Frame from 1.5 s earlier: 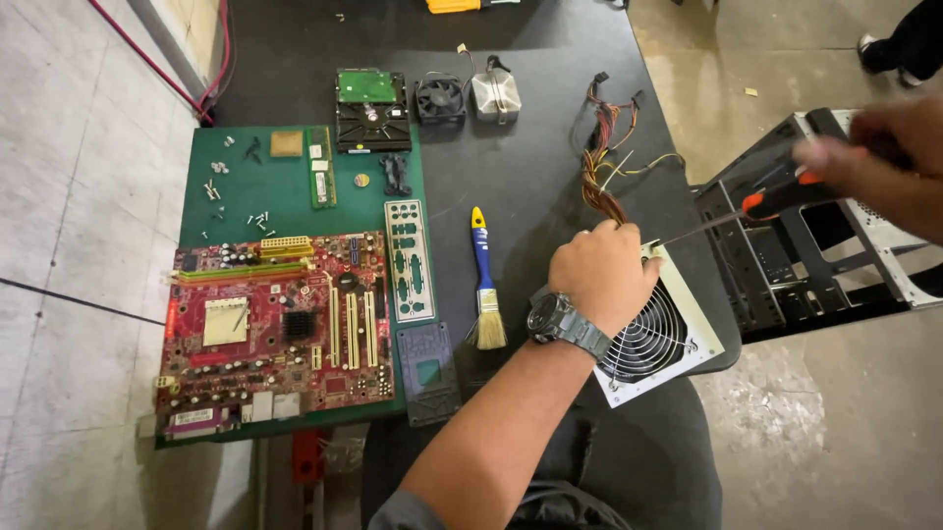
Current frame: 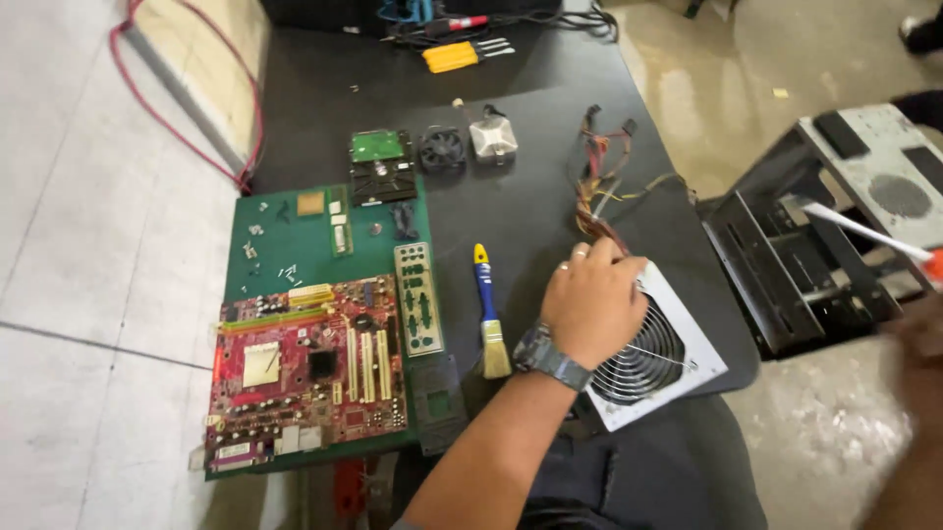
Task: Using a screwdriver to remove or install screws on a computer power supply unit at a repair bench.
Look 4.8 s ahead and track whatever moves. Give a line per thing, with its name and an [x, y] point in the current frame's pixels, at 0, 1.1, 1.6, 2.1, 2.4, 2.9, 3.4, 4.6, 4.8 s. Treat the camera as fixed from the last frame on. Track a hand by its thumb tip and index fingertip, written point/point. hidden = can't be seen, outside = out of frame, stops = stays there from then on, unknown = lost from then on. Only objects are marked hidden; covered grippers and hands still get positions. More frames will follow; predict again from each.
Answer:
orange and black screwdriver: [925, 259] [799, 360] [803, 353] [790, 334] [788, 320] [749, 273] [764, 260] [744, 302] [738, 320]
left hand: [635, 290]/[644, 264] [621, 282]/[638, 281] [631, 282]/[641, 262] [630, 280]/[629, 261] [631, 282]/[633, 268] [632, 285]/[639, 266] [634, 284]/[631, 270] [555, 433]/[551, 390] [610, 461]/[564, 388]
right hand: [936, 322]/[929, 323] [784, 405]/[759, 390] [783, 406]/[774, 362] [842, 373]/[838, 349] [865, 344]/[860, 337] [773, 258]/[813, 255] [809, 234]/[842, 242] [801, 353]/[777, 342] [797, 377]/[766, 360]

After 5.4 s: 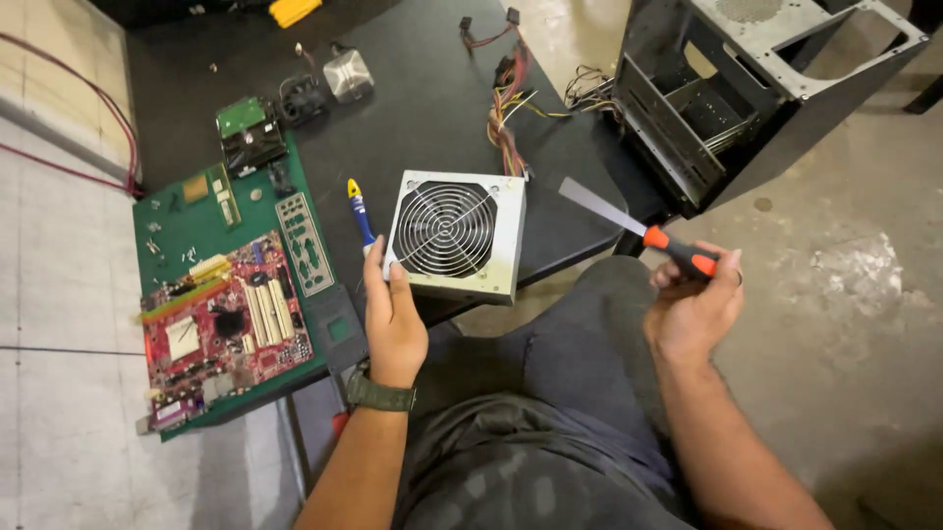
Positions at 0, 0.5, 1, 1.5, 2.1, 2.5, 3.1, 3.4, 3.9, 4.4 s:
orange and black screwdriver: [654, 237] [618, 268] [616, 282] [643, 272] [670, 195] [696, 231] [688, 225] [685, 213] [623, 319] [615, 307]
silver power supply with fan grille and cables: [457, 234] [453, 234] [461, 230] [458, 228] [459, 221] [467, 224] [481, 219] [480, 220] [493, 227] [493, 226]
left hand: [394, 270]/[379, 240] [389, 271]/[378, 242] [530, 293]/[470, 240] [507, 283]/[473, 247] [496, 304]/[474, 250] [497, 300]/[472, 250] [506, 297]/[481, 249] [513, 301]/[486, 250] [428, 295]/[427, 275] [434, 299]/[425, 257]
right hand: [740, 258]/[703, 248] [698, 258]/[667, 267] [690, 264]/[660, 270] [721, 264]/[684, 264] [744, 202]/[694, 209] [717, 256]/[693, 249] [724, 245]/[690, 246] [754, 225]/[713, 224] [650, 246]/[630, 266] [625, 239]/[615, 256]

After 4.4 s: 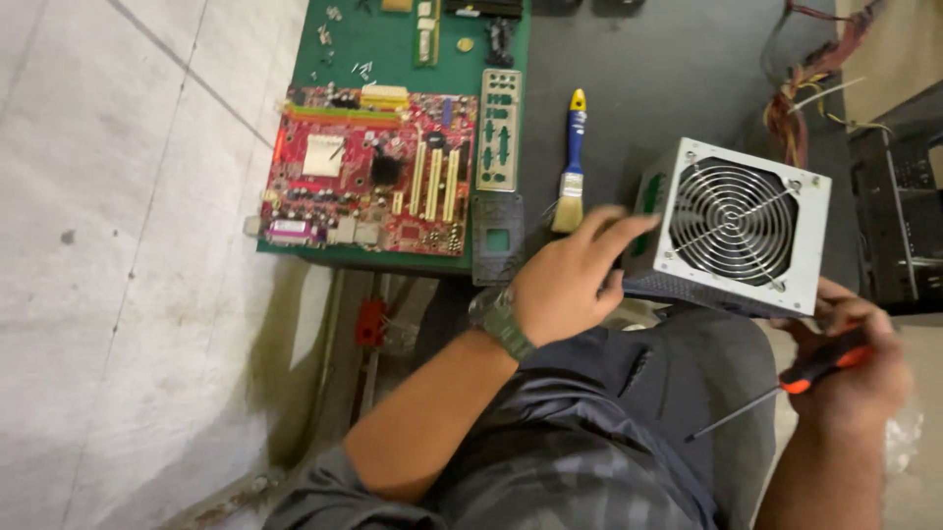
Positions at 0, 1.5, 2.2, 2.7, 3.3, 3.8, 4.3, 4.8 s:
orange and black screwdriver: [796, 381] outside outside outside outside outside [942, 109] outside
silver power supply with fan grille and cables: [732, 228] [728, 244] [722, 253] [727, 248] stops
left hand: [618, 267]/[654, 221] [763, 184]/[791, 172] [751, 190]/[802, 176] [756, 189]/[803, 175] stops
right hand: [873, 325]/[831, 331] outside outside outside outside outside outside outside

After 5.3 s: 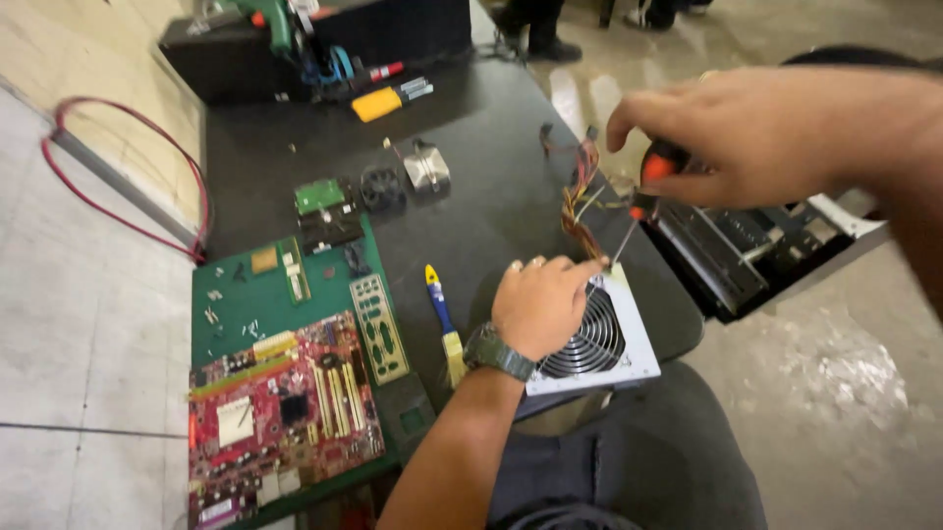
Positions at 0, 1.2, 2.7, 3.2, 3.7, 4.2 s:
orange and black screwdriver: [641, 209] [660, 222] [715, 395] [750, 388] [775, 313] [727, 317]
left hand: [579, 285]/[604, 261] [576, 285]/[601, 262] [599, 270]/[586, 273] [598, 274]/[598, 263] [608, 397]/[597, 275] [610, 395]/[590, 281]
right hand: [651, 188]/[619, 150] [666, 166]/[675, 180] [689, 367]/[675, 380] [805, 340]/[754, 353] [913, 275]/[842, 258] [822, 264]/[794, 248]

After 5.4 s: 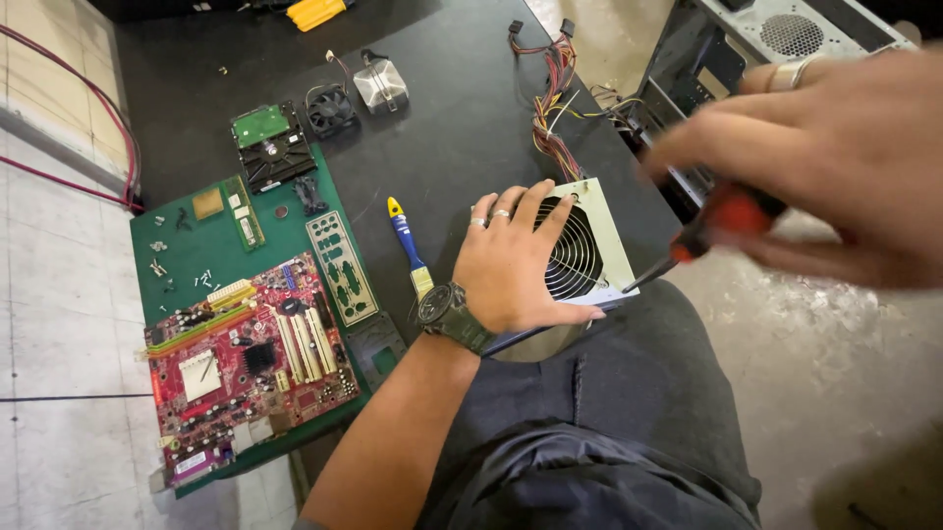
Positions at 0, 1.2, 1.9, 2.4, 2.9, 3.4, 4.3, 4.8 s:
orange and black screwdriver: [690, 246] [688, 267] [697, 318] [800, 277] [780, 235] [739, 239] [676, 255] [687, 247]
right hand: [723, 225]/[657, 155] [708, 299]/[698, 234] [682, 241]/[680, 259] [910, 211]/[870, 228] [922, 155]/[879, 178] [846, 155]/[811, 181] [708, 265]/[670, 197] [682, 221]/[696, 174]

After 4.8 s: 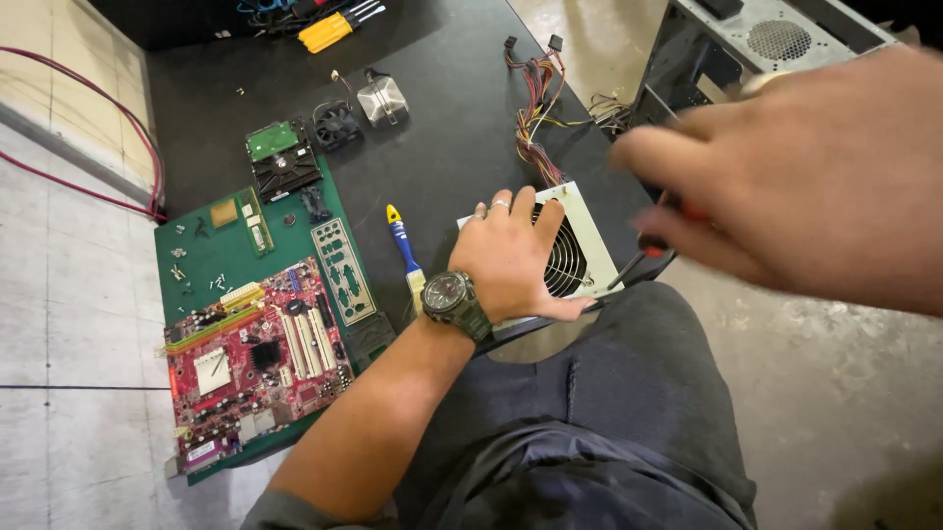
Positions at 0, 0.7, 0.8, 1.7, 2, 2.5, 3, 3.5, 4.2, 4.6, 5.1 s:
orange and black screwdriver: [656, 240] [653, 232] [658, 223] [662, 319] [677, 326] [657, 412] [743, 215] [605, 141] [592, 148] [581, 155] [595, 151]
silver power supply with fan grille and cables: [542, 256] [544, 255] [543, 255] [541, 258] [546, 266] [548, 263] [531, 272] stops
left hand: [590, 308]/[548, 213] [594, 310]/[545, 218] [592, 307]/[544, 220] [575, 318]/[546, 224] [566, 333]/[540, 240] [566, 335]/[540, 246] [539, 348]/[537, 242] [556, 339]/[542, 242] [562, 342]/[548, 242] stops
right hand: [649, 215]/[662, 171] [694, 226]/[658, 181] [719, 204]/[682, 154] [630, 245]/[614, 236] [636, 249]/[622, 254] [599, 331]/[581, 311] [858, 131]/[828, 128] [668, 34]/[644, 32] [654, 34]/[640, 30] [628, 52]/[617, 49] [592, 84]/[626, 84]

